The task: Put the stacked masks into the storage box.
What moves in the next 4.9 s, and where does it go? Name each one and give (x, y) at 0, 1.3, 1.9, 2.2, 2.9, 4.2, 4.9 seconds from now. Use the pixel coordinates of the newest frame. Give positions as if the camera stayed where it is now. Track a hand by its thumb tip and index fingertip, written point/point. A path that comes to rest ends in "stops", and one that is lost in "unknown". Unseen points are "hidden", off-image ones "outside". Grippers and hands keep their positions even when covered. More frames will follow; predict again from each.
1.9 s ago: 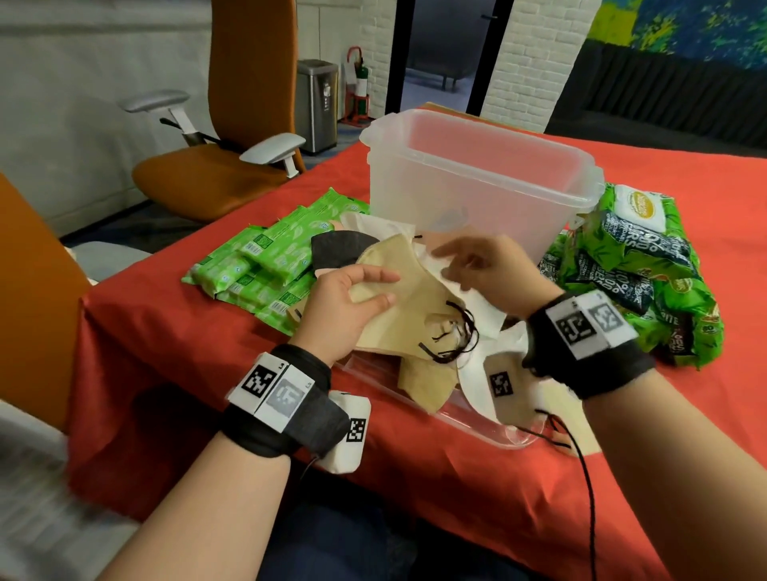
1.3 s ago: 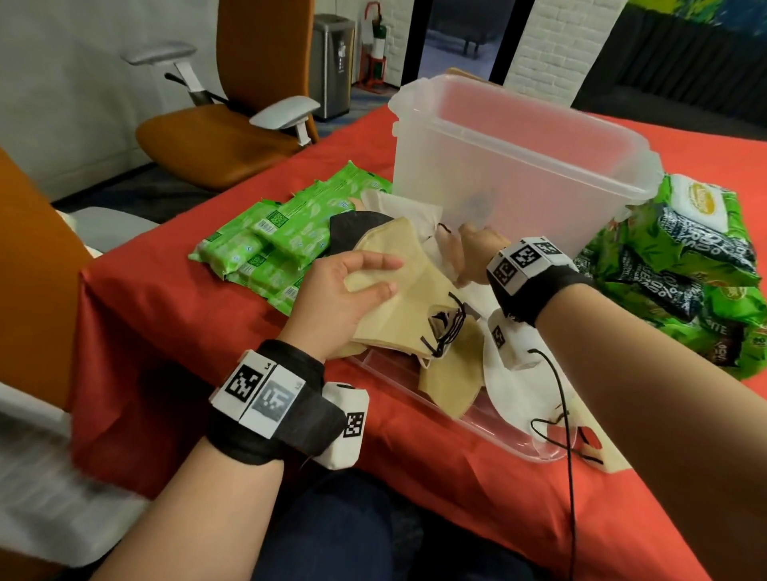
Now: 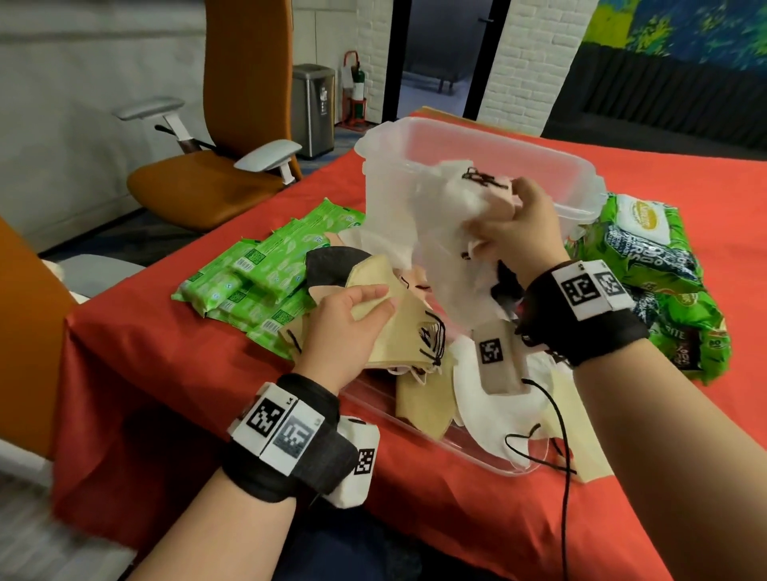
stack of face masks: (395, 317) (404, 282) (399, 270) (399, 263) (396, 242) (401, 233) (389, 256)
pink mask with black loops: (494, 198) (451, 263) (474, 281) (448, 261) (424, 304) (436, 311) (488, 299)
thin white mask: (449, 234) (412, 239) (403, 240) (400, 229) (397, 211) (403, 202) (387, 225)
left hand: (400, 295)/(395, 288) (404, 300)/(409, 267) (388, 304)/(397, 254) (390, 298)/(404, 275) (416, 293)/(408, 270) (416, 293)/(409, 267) (387, 279)/(379, 248)
right hand: (470, 224)/(492, 196) (473, 252)/(450, 233) (502, 248)/(464, 259) (463, 268)/(454, 258) (448, 286)/(437, 248) (429, 271)/(440, 261) (484, 264)/(482, 262)

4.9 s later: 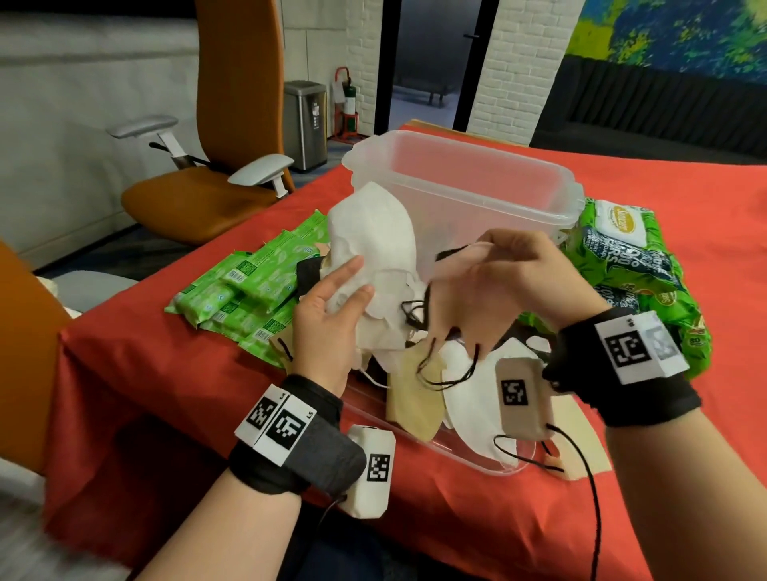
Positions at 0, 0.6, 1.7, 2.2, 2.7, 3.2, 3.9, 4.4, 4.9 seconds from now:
stack of face masks: (374, 264) (402, 289) (413, 316) (418, 335) (420, 322) (420, 337) (426, 365) (400, 351) (400, 341)
pink mask with black loops: (470, 302) (476, 277) (434, 350) (426, 353) (434, 340) (432, 347) (438, 365) (407, 348) hidden
thin white mask: (372, 234) (432, 235) (415, 266) (419, 275) (412, 256) (421, 274) (433, 286) (439, 275) (418, 341)
left hand: (373, 286)/(364, 256) (391, 318)/(394, 291) (385, 294)/(406, 301) (397, 327)/(407, 333) (404, 322)/(409, 286) (403, 330)/(406, 291) (413, 332)/(413, 326) (375, 310)/(379, 305) (382, 301)/(389, 298)
right hand: (464, 269)/(463, 267) (473, 247)/(473, 259) (418, 329)/(398, 290) (405, 339)/(413, 291) (431, 276)/(448, 249) (445, 271)/(417, 227) (463, 278)/(429, 266) (472, 275)/(471, 234) (419, 311)/(422, 260)

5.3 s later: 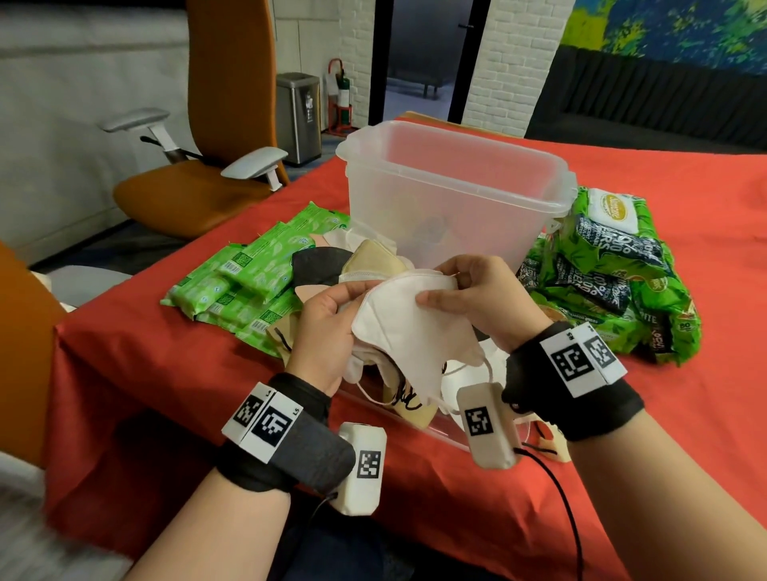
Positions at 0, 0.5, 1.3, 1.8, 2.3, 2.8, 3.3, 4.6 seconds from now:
stack of face masks: (401, 329) (402, 328) (385, 327) (397, 334) (411, 320) (399, 316) (405, 300) (395, 322)
thin white mask: (413, 323) (414, 325) (394, 337) (428, 334) (429, 316) (410, 310) (421, 286) (398, 319)
left hand: (373, 290)/(385, 289) (374, 295)/(382, 283) (379, 302)/(364, 266) (386, 322)/(383, 296) (359, 284)/(382, 280) (385, 307)/(382, 281) (372, 291)/(371, 270) (368, 275)/(386, 280)
right hand: (414, 295)/(423, 281) (419, 307)/(431, 300) (389, 313)/(397, 304) (424, 309)/(422, 298) (431, 298)/(427, 234) (413, 303)/(414, 279) (438, 263)/(460, 269) (383, 284)/(400, 285)

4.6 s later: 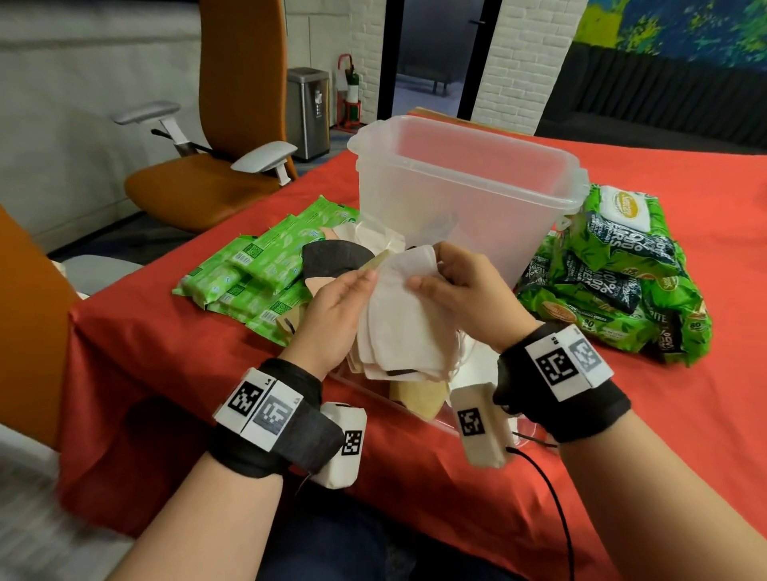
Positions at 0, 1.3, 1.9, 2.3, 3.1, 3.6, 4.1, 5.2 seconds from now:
stack of face masks: (405, 314) (405, 310) (406, 300) (389, 287) (372, 276) (370, 273) (391, 293) (392, 304)
thin white mask: (407, 311) (408, 307) (410, 298) (396, 284) (377, 272) (373, 269) (393, 292) (395, 301)
left hand: (379, 267)/(396, 272) (384, 279)/(403, 274) (371, 292)/(390, 269) (372, 289)/(377, 252) (362, 291)/(359, 254) (353, 282)/(364, 259) (377, 303)/(369, 249) (369, 308)/(374, 269)
right hand: (395, 275)/(410, 277) (414, 276)/(430, 240) (426, 264)/(418, 261) (366, 318)/(387, 279) (384, 298)/(383, 292) (368, 288)/(370, 295) (391, 279)/(401, 215) (392, 276)/(409, 255)

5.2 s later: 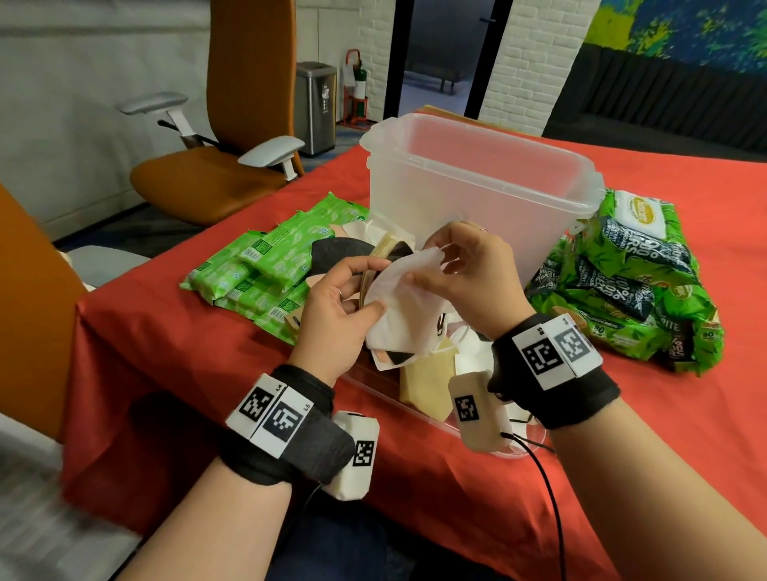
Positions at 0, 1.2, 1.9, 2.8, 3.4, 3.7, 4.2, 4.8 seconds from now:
stack of face masks: (405, 305) (412, 314) (410, 308) (422, 281) (401, 282) (420, 299) (418, 269) (430, 292)
thin white mask: (407, 303) (414, 312) (410, 308) (423, 278) (402, 279) (420, 299) (418, 269) (430, 292)
left hand: (380, 308)/(388, 270) (400, 307)/(399, 255) (392, 294)/(386, 239) (397, 303)/(403, 253) (389, 298)/(392, 270) (383, 315)/(421, 285) (379, 263)/(364, 255) (410, 308)/(412, 256)
right hand: (405, 277)/(424, 256) (406, 290)/(422, 257) (408, 293)/(414, 261) (449, 311)/(449, 242) (461, 330)/(444, 298) (451, 298)/(439, 246) (440, 269)/(472, 218) (442, 308)/(462, 230)

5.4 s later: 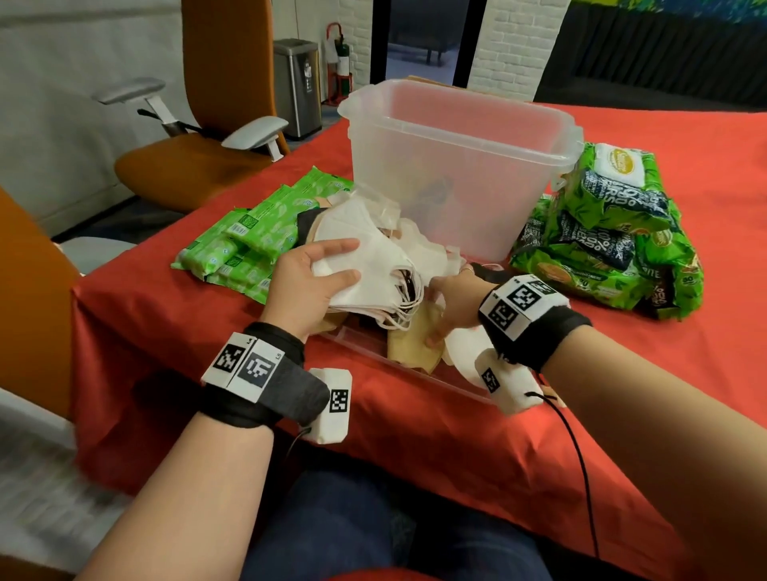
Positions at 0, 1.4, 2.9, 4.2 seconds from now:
stack of face masks: (363, 264) (397, 233) (409, 252) (390, 236)
tan mask: (413, 341) (370, 196) (360, 196) (336, 195)
white folded mask: (467, 350) (428, 282) (415, 246) (398, 221)
left hand: (362, 274)/(360, 240) (406, 215)/(406, 242) (397, 251)/(392, 219) (367, 232)/(367, 219)
right hand: (425, 339)/(431, 296) (420, 245)/(385, 224) (399, 241)/(425, 223) (436, 187)/(439, 204)

